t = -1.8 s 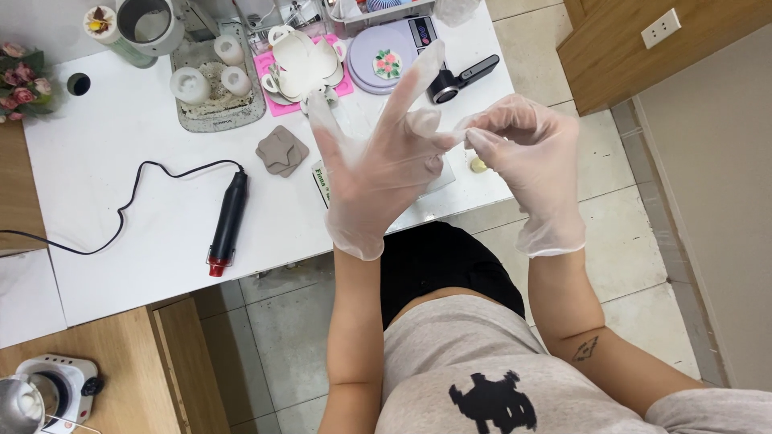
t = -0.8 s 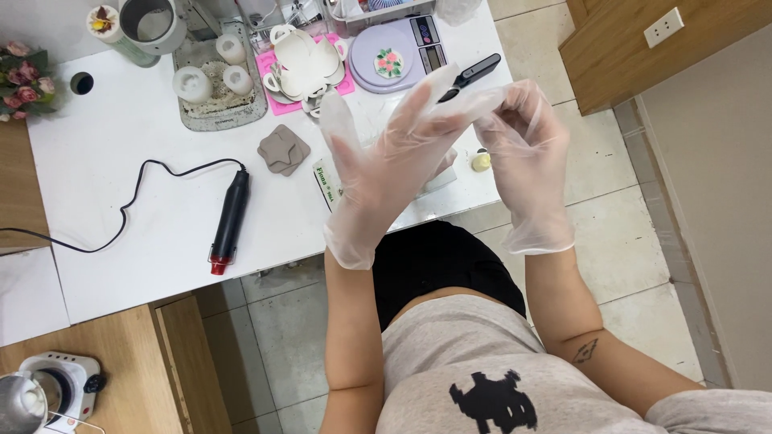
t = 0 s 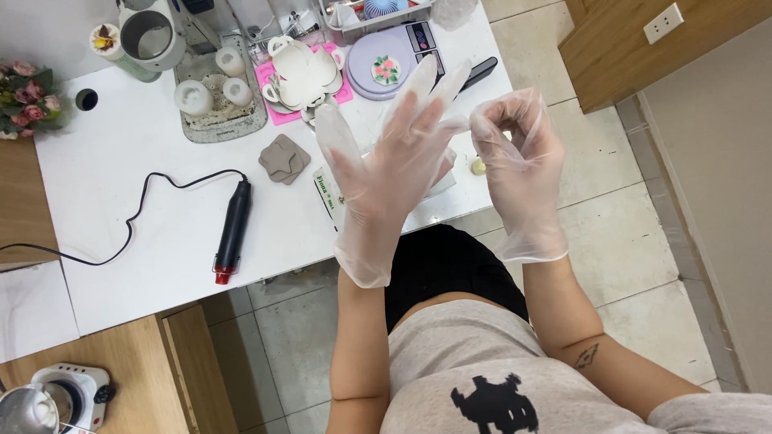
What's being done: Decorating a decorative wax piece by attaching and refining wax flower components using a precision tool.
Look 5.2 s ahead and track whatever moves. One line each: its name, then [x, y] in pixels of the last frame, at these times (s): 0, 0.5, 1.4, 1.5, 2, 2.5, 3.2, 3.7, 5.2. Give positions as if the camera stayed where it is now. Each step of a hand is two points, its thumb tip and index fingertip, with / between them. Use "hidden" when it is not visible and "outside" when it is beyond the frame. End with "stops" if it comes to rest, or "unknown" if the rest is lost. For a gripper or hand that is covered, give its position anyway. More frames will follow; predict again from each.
left hand: [321, 158]/[417, 97] [301, 158]/[411, 84] [309, 143]/[396, 98] [310, 145]/[397, 95] [297, 150]/[392, 88] [302, 159]/[389, 91] [266, 119]/[274, 63] [272, 74]/[302, 31] [268, 156]/[343, 69]
right hand: [476, 119]/[487, 123] [477, 120]/[479, 123] [466, 130]/[469, 135] [467, 127]/[471, 135] [465, 124]/[471, 137] [455, 127]/[463, 139] [372, 219]/[383, 191] [358, 231]/[376, 223] [441, 150]/[444, 136]

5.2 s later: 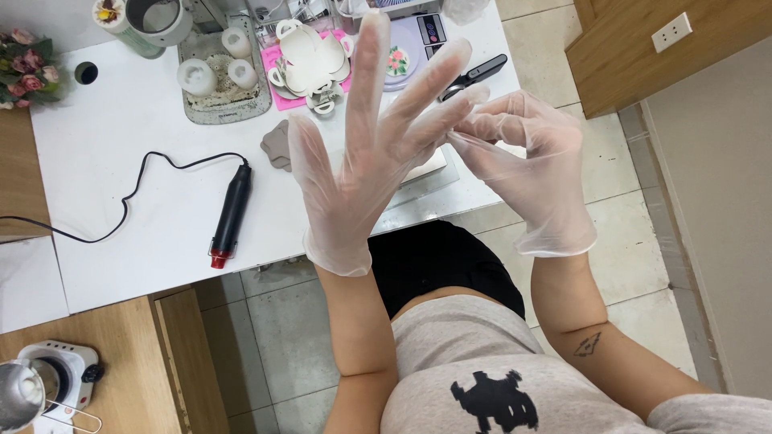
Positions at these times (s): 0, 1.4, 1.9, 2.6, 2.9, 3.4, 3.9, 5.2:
left hand: [287, 132]/[367, 47] [263, 118]/[365, 37] [259, 113]/[332, 29] [255, 106]/[266, 69] [312, 82]/[265, 69] [343, 100]/[297, 73] [319, 18]/outside [166, 146]/[197, 119]
right hand: [457, 139]/[462, 125] [476, 115]/[467, 93] [487, 95]/[490, 91] [364, 230]/[375, 221] [369, 201]/[375, 190] [351, 182]/[350, 155] [357, 223]/[386, 212] [378, 268]/[387, 263]

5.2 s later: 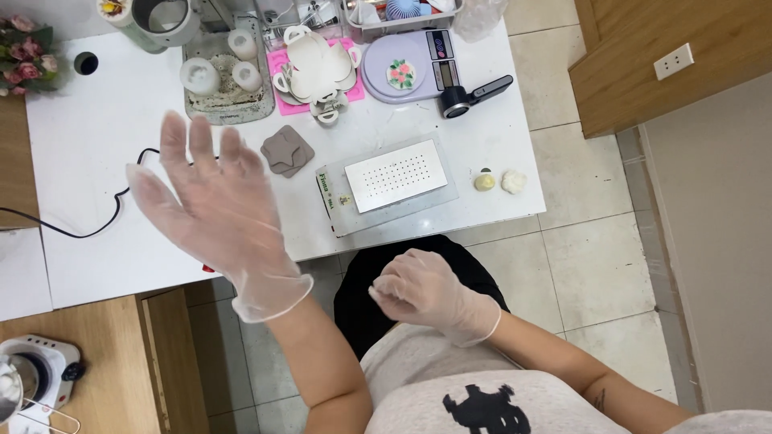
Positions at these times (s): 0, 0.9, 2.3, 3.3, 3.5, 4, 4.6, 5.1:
round wax piece with pink flowers and green leaves: [401, 75] [401, 75] [392, 84] [385, 139] [384, 144] stops
left hand: [161, 169]/[194, 140] [382, 163]/[336, 141] [338, 202]/[325, 206] [349, 142]/[343, 126] [358, 153]/[348, 125] [349, 153]/[347, 149] [372, 164]/[349, 157] [359, 149]/[350, 159]
right hand: [374, 286]/[384, 285] [459, 130]/[465, 131] [389, 110]/[396, 64] [387, 183]/[387, 140] [385, 189]/[384, 146] [412, 130]/[416, 131] [379, 133]/[373, 134] [418, 120]/[410, 117]

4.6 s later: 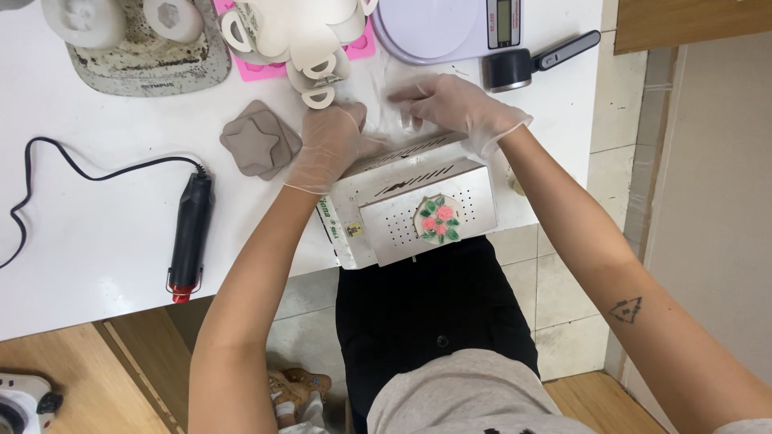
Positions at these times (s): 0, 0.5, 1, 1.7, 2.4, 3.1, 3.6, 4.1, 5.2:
left hand: [389, 150]/[355, 133] [380, 149]/[362, 155] [360, 140]/[344, 139] [364, 120]/[353, 94] [384, 111]/[376, 90] [392, 119]/[380, 109] [390, 114]/[376, 119] [397, 124]/[374, 123] [322, 209]/[313, 197]
right hand: [408, 114]/[395, 103] [472, 95]/[457, 81] [426, 107]/[434, 98] [404, 100]/[405, 95] [424, 95]/[406, 77] [408, 90]/[382, 58] [416, 63]/[393, 43] [432, 72]/[416, 68] outside

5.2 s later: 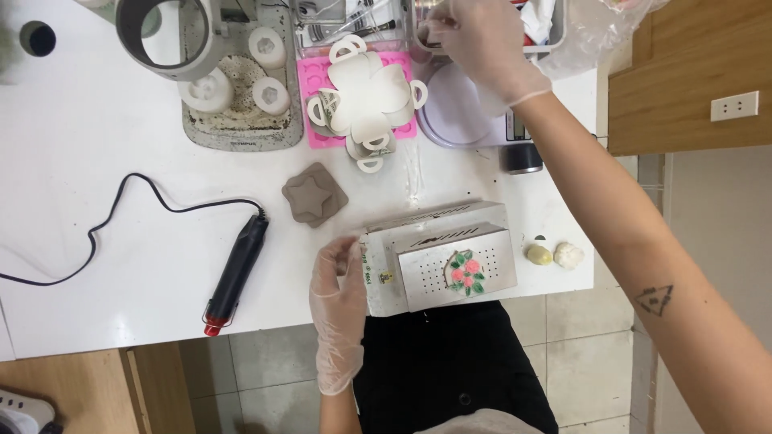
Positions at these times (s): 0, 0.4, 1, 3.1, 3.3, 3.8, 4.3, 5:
awl with wooden handle: hidden hidden hidden outside outside outside [505, 432] [704, 286]
left hand: [359, 252]/[353, 242] [347, 254]/[337, 242] [334, 249]/[326, 234] outside outside outside outside [362, 391]/[330, 398]
right hand: [437, 28]/[437, 19] [355, 37]/[348, 20] [511, 6]/outside [250, 269]/[228, 249] [192, 296]/[188, 280] [351, 256]/[335, 232] [486, 415]/[483, 427] [688, 279]/[673, 258]

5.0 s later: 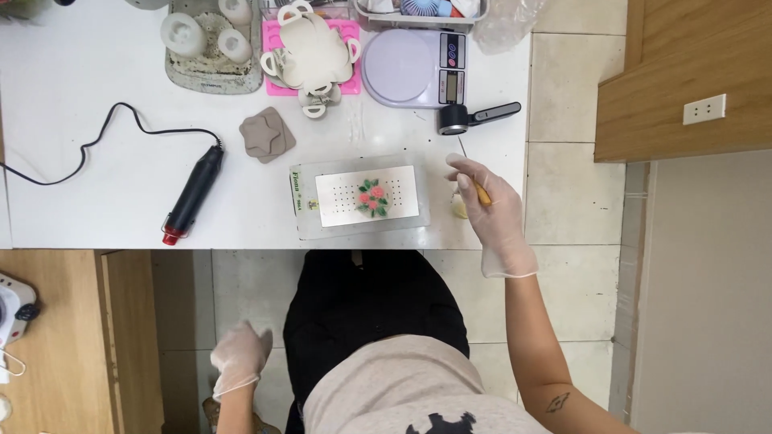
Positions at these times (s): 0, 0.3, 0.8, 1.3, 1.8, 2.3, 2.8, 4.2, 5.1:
round wax piece with pink flowers and green leaves: [372, 198] [372, 198] [372, 198] [372, 198] [372, 198] [367, 191] [352, 205] [411, 187] [383, 197]
awl with wooden handle: [475, 183] [478, 145] [459, 104] [470, 112] [467, 204] [385, 197] [370, 205] [496, 320] [469, 293]
left hand: [271, 331]/[246, 338] [342, 382]/[338, 360] [314, 345]/[310, 346] [307, 306]/[304, 308] [303, 289]/[300, 290] [307, 230]/[306, 222] [329, 226]/[322, 218] [396, 200]/[417, 160] [400, 220]/[399, 179]
right hand: [457, 175]/[452, 164] [453, 136]/[448, 135] [445, 92]/[444, 91] [449, 105]/[447, 102] [455, 196]/[454, 188] [355, 217]/[377, 189] [343, 223]/[356, 193] [492, 345]/[472, 260] [439, 255]/[458, 270]

